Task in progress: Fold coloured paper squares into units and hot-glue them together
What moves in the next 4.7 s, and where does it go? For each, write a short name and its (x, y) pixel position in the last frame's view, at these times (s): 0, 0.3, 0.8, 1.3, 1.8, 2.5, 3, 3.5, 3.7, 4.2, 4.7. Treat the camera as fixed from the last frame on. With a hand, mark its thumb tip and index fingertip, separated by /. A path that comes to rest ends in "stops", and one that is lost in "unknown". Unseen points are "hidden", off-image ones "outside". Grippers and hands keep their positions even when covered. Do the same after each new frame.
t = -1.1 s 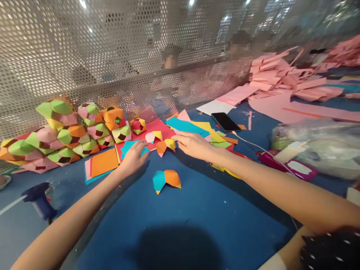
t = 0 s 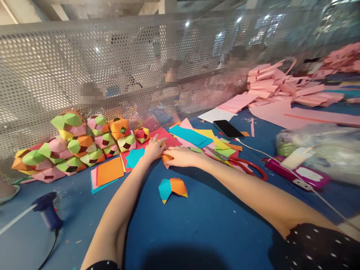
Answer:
yellow and pink folded paper piece: (161, 141) (158, 139) (141, 153) (144, 175) (151, 182) (149, 181) (144, 173) (147, 178) (151, 180) (154, 187) (156, 188)
orange and yellow folded paper piece: (167, 159) (172, 151) (166, 152) (164, 158) (161, 158) (166, 159) (166, 153) (175, 174) (178, 180) (180, 189) (181, 189)
left hand: (165, 146)/(166, 140) (160, 142)/(161, 134) (138, 150)/(142, 148) (147, 180)/(149, 169) (156, 185)/(150, 171) (153, 185)/(148, 173) (147, 178)/(142, 165) (142, 186)/(145, 169) (144, 196)/(149, 173) (145, 210)/(152, 182) (148, 204)/(155, 181)
right hand: (167, 165)/(164, 159) (171, 154)/(168, 150) (162, 145)/(159, 146) (165, 164)/(160, 149) (158, 163)/(165, 149) (164, 164)/(166, 147) (167, 161)/(164, 146) (181, 186)/(169, 156) (186, 196)/(172, 164) (190, 203)/(173, 172) (191, 209)/(170, 171)

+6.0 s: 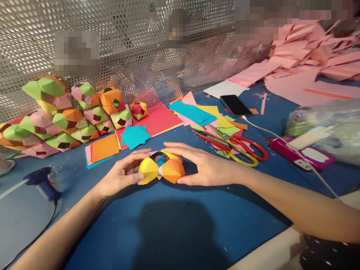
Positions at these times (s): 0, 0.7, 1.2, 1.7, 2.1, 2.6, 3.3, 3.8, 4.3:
yellow and pink folded paper piece: (148, 168) (151, 168) (148, 170) (146, 174) (147, 176) (149, 177) (140, 175) (139, 180) (139, 185)
orange and yellow folded paper piece: (172, 167) (169, 168) (166, 169) (164, 175) (165, 175) (163, 176) (160, 181) (160, 187) (160, 190)
left hand: (145, 177)/(152, 158) (144, 179)/(151, 158) (139, 165)/(149, 153) (138, 169)/(149, 156) (142, 172)/(150, 154) (143, 173)/(148, 154) (146, 178)/(148, 159) (147, 184)/(149, 165) (148, 194)/(150, 171)

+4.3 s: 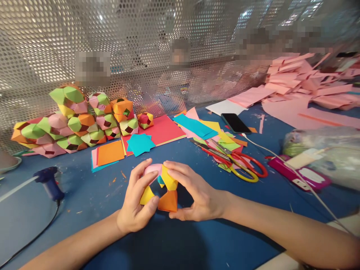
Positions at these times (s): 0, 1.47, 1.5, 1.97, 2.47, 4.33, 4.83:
yellow and pink folded paper piece: (148, 187) (152, 184) (152, 184) (151, 185) (156, 137) (157, 133) (157, 133)
orange and yellow folded paper piece: (168, 194) (168, 186) (168, 186) (167, 186) (171, 141) (166, 137) (166, 137)
left hand: (156, 197)/(160, 174) (148, 175)/(159, 166) (148, 175)/(159, 166) (151, 175)/(161, 167) (138, 162)/(144, 156) (156, 178)/(159, 182) unknown
right hand: (173, 218)/(170, 173) (170, 201)/(162, 163) (170, 201)/(162, 164) (169, 200)/(162, 163) (171, 142)/(171, 128) unknown

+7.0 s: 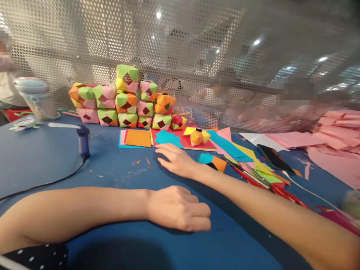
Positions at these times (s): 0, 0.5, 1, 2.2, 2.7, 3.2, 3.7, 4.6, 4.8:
orange paper square: (138, 138) (136, 138) (138, 134) (134, 136) (134, 138) (128, 133) (141, 129) (138, 133) (138, 133)
left hand: (204, 225)/(200, 222) (214, 262)/(194, 227) (215, 256)/(197, 226) (218, 262)/(199, 231) (201, 211)/(190, 200) (153, 126)/(152, 129) (138, 138)/(136, 135) (127, 134)/(128, 128) (130, 133)/(128, 128)
right hand: (160, 160)/(155, 154) (142, 143)/(140, 145) (147, 132)/(147, 137) (129, 143)/(126, 140) (140, 145)/(142, 141) (143, 138)/(143, 133) (145, 136)/(147, 136) (149, 135)/(148, 141) (149, 136)/(148, 141)

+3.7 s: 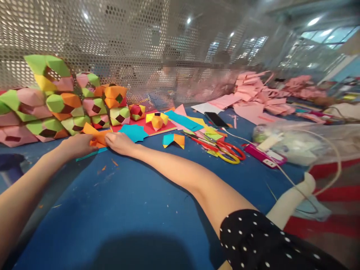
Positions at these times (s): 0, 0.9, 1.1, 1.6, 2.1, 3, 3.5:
pink paper square: (80, 152) (80, 152) (82, 149) (82, 147) (82, 145) (85, 137) (87, 131)
orange paper square: (97, 136) (95, 141) (95, 142) (96, 142) (96, 142) (94, 144) (97, 143)
left hand: (97, 147)/(95, 143) (82, 147)/(82, 139) (86, 144)/(82, 138) (81, 132)/(81, 134) (80, 132)/(82, 133) unknown
right hand: (105, 142)/(107, 141) (108, 140)/(110, 145) (108, 140)/(110, 146) (108, 141)/(110, 146) (108, 140)/(110, 146) (104, 149)/(109, 151) (111, 125)/(103, 134)

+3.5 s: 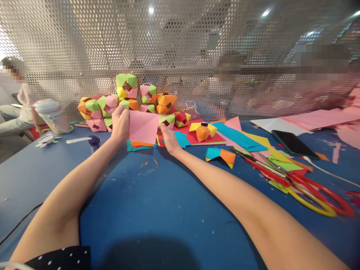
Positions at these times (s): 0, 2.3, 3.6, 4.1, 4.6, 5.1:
pink paper square: (143, 127) (216, 179) (204, 191) (209, 191) stops
left hand: (126, 113)/(124, 118) (199, 166)/(195, 160) (185, 169)/(190, 174) (188, 173)/(193, 177) (190, 173)/(194, 178) (191, 174)/(194, 179)
right hand: (161, 125)/(151, 131) (228, 177)/(237, 178) (218, 190)/(208, 186) (225, 190)/(222, 195) (230, 198)/(227, 207) (232, 198)/(234, 211)

